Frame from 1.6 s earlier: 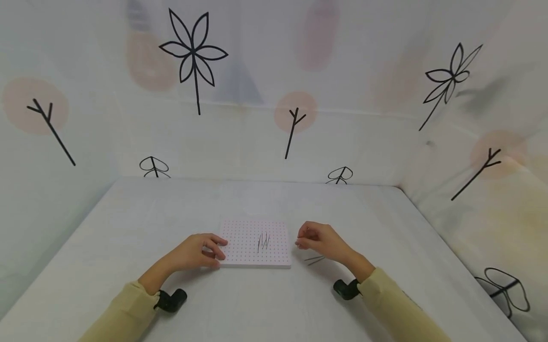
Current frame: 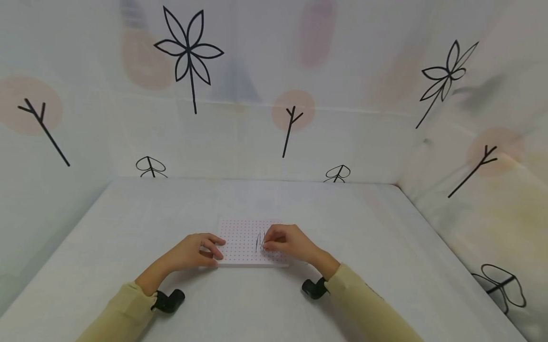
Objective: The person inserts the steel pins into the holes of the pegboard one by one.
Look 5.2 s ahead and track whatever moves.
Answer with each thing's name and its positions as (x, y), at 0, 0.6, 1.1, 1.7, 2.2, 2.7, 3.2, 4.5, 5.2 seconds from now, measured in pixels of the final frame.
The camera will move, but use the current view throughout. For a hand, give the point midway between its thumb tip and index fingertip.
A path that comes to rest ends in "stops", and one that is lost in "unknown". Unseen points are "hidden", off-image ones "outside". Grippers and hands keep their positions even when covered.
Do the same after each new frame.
thin steel pin: (309, 258) (309, 258) (309, 258) (309, 258) (309, 258) (309, 258) (310, 257) (308, 253) (300, 244)
right hand: (272, 247) (270, 251) (272, 251) (284, 250) (298, 251) (310, 253) (318, 256) (315, 252) (308, 244)

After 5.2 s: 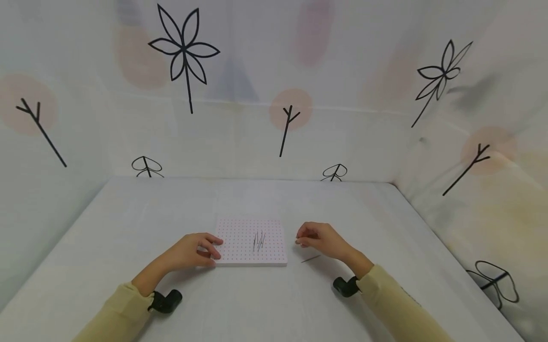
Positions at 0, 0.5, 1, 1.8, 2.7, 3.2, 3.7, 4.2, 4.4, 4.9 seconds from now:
thin steel pin: (297, 243) (289, 241) (281, 241) (268, 244) (261, 248) stops
right hand: (305, 243) (298, 240) (290, 241) (277, 243) (270, 250) (277, 250) (287, 248) (300, 252) (304, 253) (313, 258)

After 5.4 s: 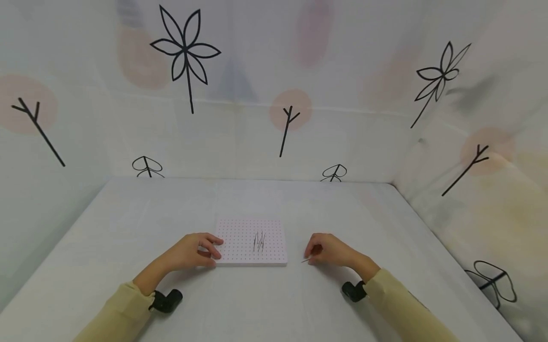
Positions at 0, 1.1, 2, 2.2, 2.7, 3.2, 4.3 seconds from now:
thin steel pin: (307, 259) (305, 259) (293, 244) (289, 241) (279, 239) (272, 238) (264, 241)
right hand: (316, 262) (313, 260) (303, 245) (299, 242) (288, 239) (282, 238) (273, 241)

